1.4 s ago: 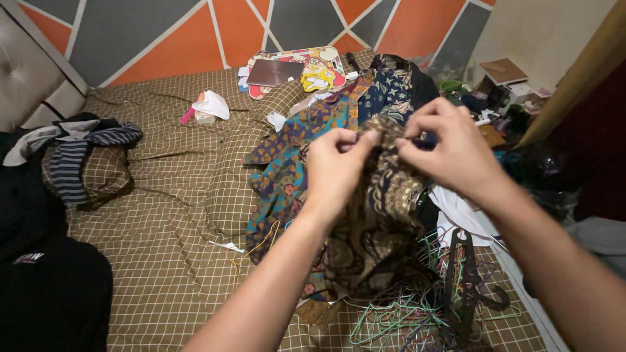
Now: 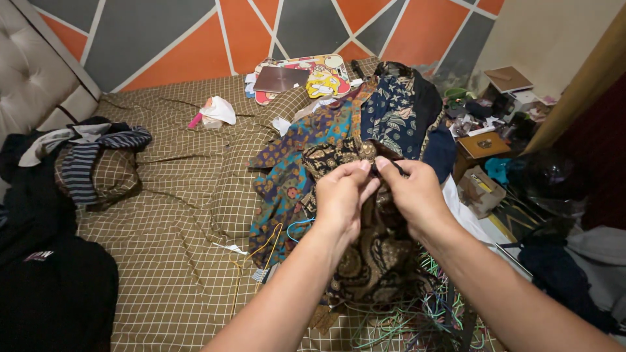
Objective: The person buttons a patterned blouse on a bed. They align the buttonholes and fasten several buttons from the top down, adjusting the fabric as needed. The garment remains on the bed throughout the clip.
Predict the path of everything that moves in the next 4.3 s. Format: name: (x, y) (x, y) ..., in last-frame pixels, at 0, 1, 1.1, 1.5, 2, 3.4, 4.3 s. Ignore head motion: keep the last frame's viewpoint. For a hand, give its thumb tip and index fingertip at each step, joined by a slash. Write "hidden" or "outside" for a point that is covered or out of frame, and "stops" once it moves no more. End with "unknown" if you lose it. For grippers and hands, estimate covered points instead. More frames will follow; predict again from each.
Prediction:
left hand: (365, 165)/(369, 165) (368, 167)/(357, 185) (361, 165)/(348, 189) (375, 168)/(376, 161) (368, 174)/(366, 176) (359, 198)/(365, 187) (353, 189)/(354, 190)
right hand: (379, 160)/(372, 172) (386, 177)/(393, 169) (392, 168)/(400, 161) (388, 162)/(392, 158) (386, 164)/(387, 162) (373, 191)/(381, 180) (364, 198)/(360, 189)

